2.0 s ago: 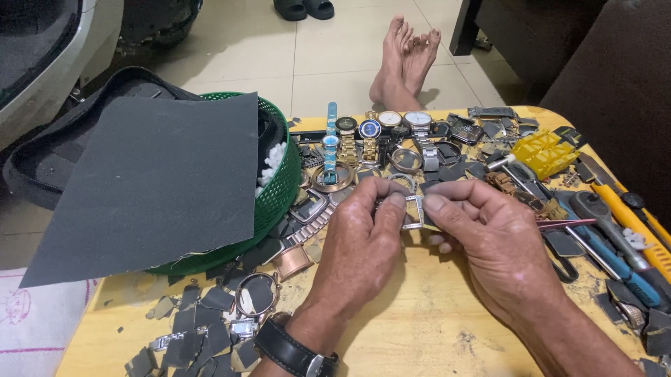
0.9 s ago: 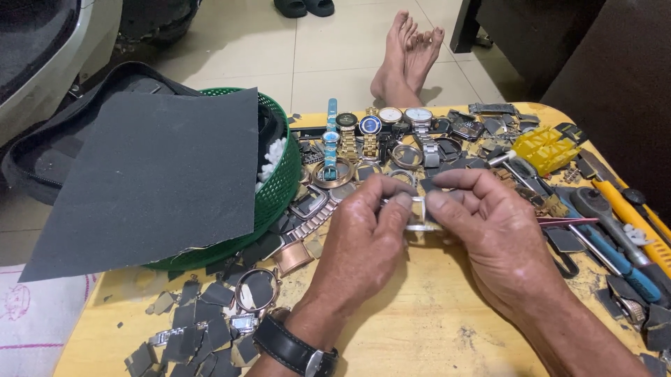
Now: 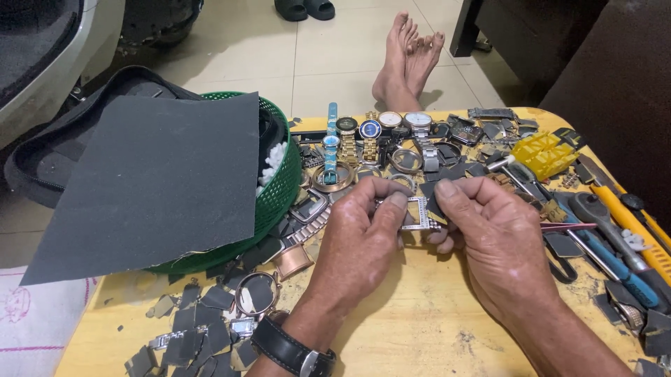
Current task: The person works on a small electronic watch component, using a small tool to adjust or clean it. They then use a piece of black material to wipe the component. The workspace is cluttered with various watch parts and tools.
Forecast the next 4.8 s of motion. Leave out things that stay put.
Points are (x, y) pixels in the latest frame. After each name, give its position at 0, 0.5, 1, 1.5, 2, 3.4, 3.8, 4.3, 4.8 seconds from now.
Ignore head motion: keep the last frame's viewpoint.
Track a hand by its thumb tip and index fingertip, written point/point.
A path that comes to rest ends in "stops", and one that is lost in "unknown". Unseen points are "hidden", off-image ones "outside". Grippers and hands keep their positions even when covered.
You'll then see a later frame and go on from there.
silver rectangular watch case with metal band: (415, 214) (414, 216) (405, 222) (399, 219) (397, 211) (420, 208) (420, 208) (413, 210) (412, 223)
small piece of black sandpaper: (438, 204) (449, 208) (433, 206) (426, 209) (425, 209) (441, 201) (439, 201) (428, 204) (423, 210)
left hand: (403, 203)/(410, 199) (400, 204)/(413, 195) (420, 211)/(421, 231) (414, 202)/(417, 223) (406, 203)/(414, 193) (416, 209)/(411, 192) (411, 207)/(409, 195) (402, 199)/(405, 185) (402, 200)/(404, 180)
right hand: (447, 194)/(442, 195) (460, 189)/(447, 198) (441, 200)/(434, 203) (435, 219)/(423, 196) (439, 208)/(428, 195) (446, 201)/(445, 184) (445, 202)/(447, 175) (435, 202)/(430, 192) (432, 207)/(421, 192)

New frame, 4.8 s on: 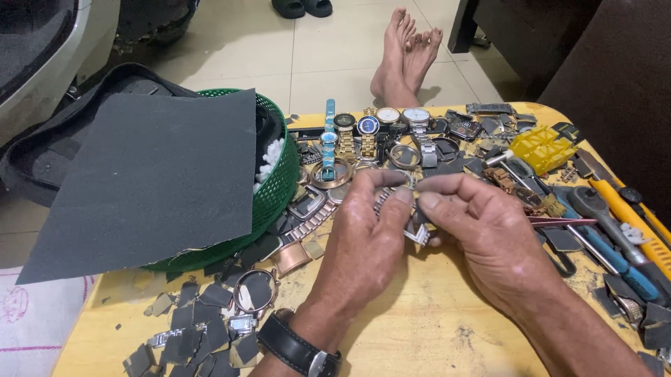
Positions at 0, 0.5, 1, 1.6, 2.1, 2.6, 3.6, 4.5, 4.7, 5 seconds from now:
silver rectangular watch case with metal band: (412, 220) (409, 230) (419, 206) (415, 213) (422, 219) (424, 212) (420, 219) (412, 215) (412, 215) (419, 219)
small piece of black sandpaper: (423, 207) (421, 228) (434, 198) (425, 207) (428, 207) (429, 195) (428, 208) (428, 222) (427, 211) (428, 200)
left hand: (401, 197)/(404, 177) (393, 190)/(398, 181) (409, 197)/(386, 168) (395, 198)/(397, 174) (407, 203)/(409, 178) (410, 209)/(422, 197) (407, 209)/(408, 185) (397, 203)/(399, 182) (400, 203)/(403, 182) (404, 208)/(408, 189)
right hand: (432, 204)/(420, 189) (427, 220)/(416, 191) (443, 198)/(434, 189) (433, 205)/(429, 188) (440, 199)/(440, 177) (441, 196)/(443, 169) (436, 203)/(428, 193) (431, 217)/(429, 181) (431, 209)/(437, 181) (433, 200)/(441, 179)

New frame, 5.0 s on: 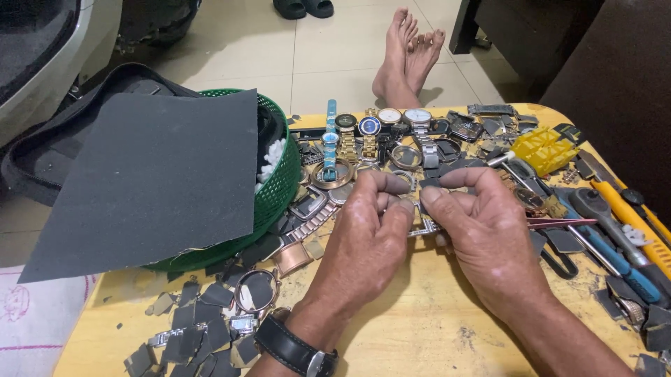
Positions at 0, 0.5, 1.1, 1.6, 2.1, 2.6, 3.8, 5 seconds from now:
silver rectangular watch case with metal band: (418, 219) (411, 209) (416, 212) (410, 207) (417, 217) (421, 225) (416, 217) (415, 214)
left hand: (403, 207)/(407, 189) (400, 202)/(403, 184) (401, 205)/(405, 186) (394, 197)/(396, 179) (403, 206)/(409, 191) (408, 213)/(412, 191) (403, 203)/(407, 187) (411, 208)/(408, 189)
right hand: (433, 199)/(441, 179) (429, 206)/(436, 174) (439, 198)/(446, 173) (436, 205)/(441, 173) (433, 199)/(440, 175) (434, 203)/(431, 185) (441, 202)/(429, 203) (439, 205)/(432, 183)

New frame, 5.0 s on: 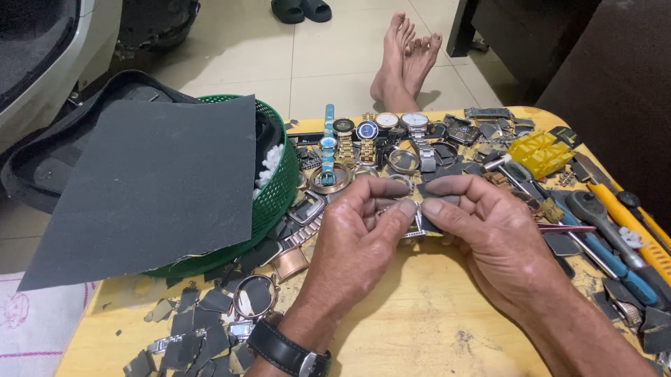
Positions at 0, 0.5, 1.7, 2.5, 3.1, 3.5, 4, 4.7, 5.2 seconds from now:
left hand: (408, 212)/(405, 194) (411, 211)/(411, 207) (407, 206)/(407, 203) (401, 204)/(401, 193) (404, 206)/(407, 201) (404, 205)/(407, 196) (405, 208)/(408, 199) (408, 211)/(412, 201) (402, 206)/(405, 194)

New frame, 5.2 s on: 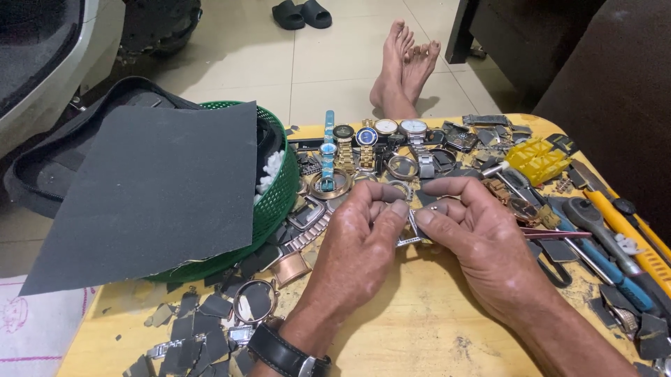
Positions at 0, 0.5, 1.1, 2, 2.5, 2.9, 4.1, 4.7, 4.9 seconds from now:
silver rectangular watch case with metal band: (409, 227) (415, 234) (413, 229) (407, 221) (413, 225) (412, 225) (405, 213) (404, 229) (417, 227)
small piece of black sandpaper: (423, 224) (423, 210) (423, 206) (421, 216) (427, 202) (425, 205) (426, 215) (416, 225) (426, 211)
left hand: (401, 211)/(404, 199) (409, 216)/(411, 206) (406, 212)/(408, 204) (398, 207)/(398, 197) (403, 211)/(406, 201) (403, 212)/(412, 216) (393, 209)/(388, 186) (396, 204)/(397, 186) (409, 204)/(396, 183)
right hand: (426, 219)/(424, 187) (425, 209)/(428, 194) (427, 209)/(430, 188) (423, 214)/(428, 185) (429, 207)/(432, 187) (428, 210)/(434, 180) (434, 209)/(425, 190) (420, 219)/(413, 200) (428, 207)/(428, 196)

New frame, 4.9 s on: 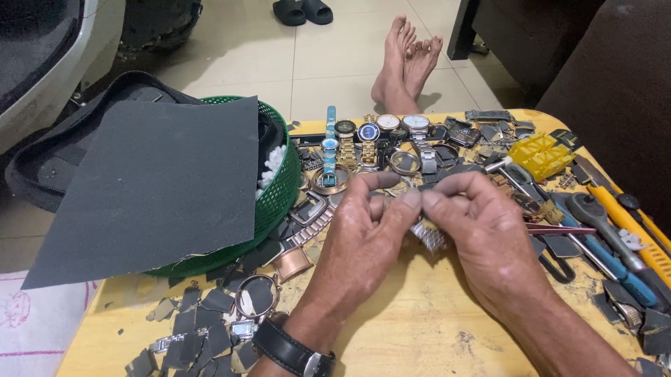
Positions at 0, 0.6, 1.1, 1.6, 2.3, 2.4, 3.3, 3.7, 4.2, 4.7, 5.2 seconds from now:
silver rectangular watch case with metal band: (419, 222) (413, 222) (410, 223) (407, 220) (405, 217) (405, 217) (418, 219) (426, 205) (430, 206) (424, 210) (427, 216)
small piece of black sandpaper: (429, 206) (423, 215) (425, 222) (415, 239) (413, 232) (418, 224) (429, 211) (441, 204) (446, 192) (435, 202) (436, 203)
left hand: (412, 199)/(398, 178) (393, 206)/(398, 182) (392, 208)/(397, 183) (388, 202)/(386, 179) (384, 202)/(384, 179) (385, 201)/(383, 177) (404, 200)/(401, 179) (412, 212)/(418, 198) (419, 216)/(424, 212) (416, 214)/(420, 212) (419, 225)/(425, 217)
right hand: (431, 203)/(430, 191) (428, 207)/(424, 190) (430, 208)/(424, 193) (419, 229)/(412, 193) (417, 223)/(412, 197) (419, 211)/(417, 196) (433, 203)/(427, 185) (449, 198)/(450, 178) (452, 188)/(453, 177) (443, 196)/(447, 176) (443, 195)/(448, 175)

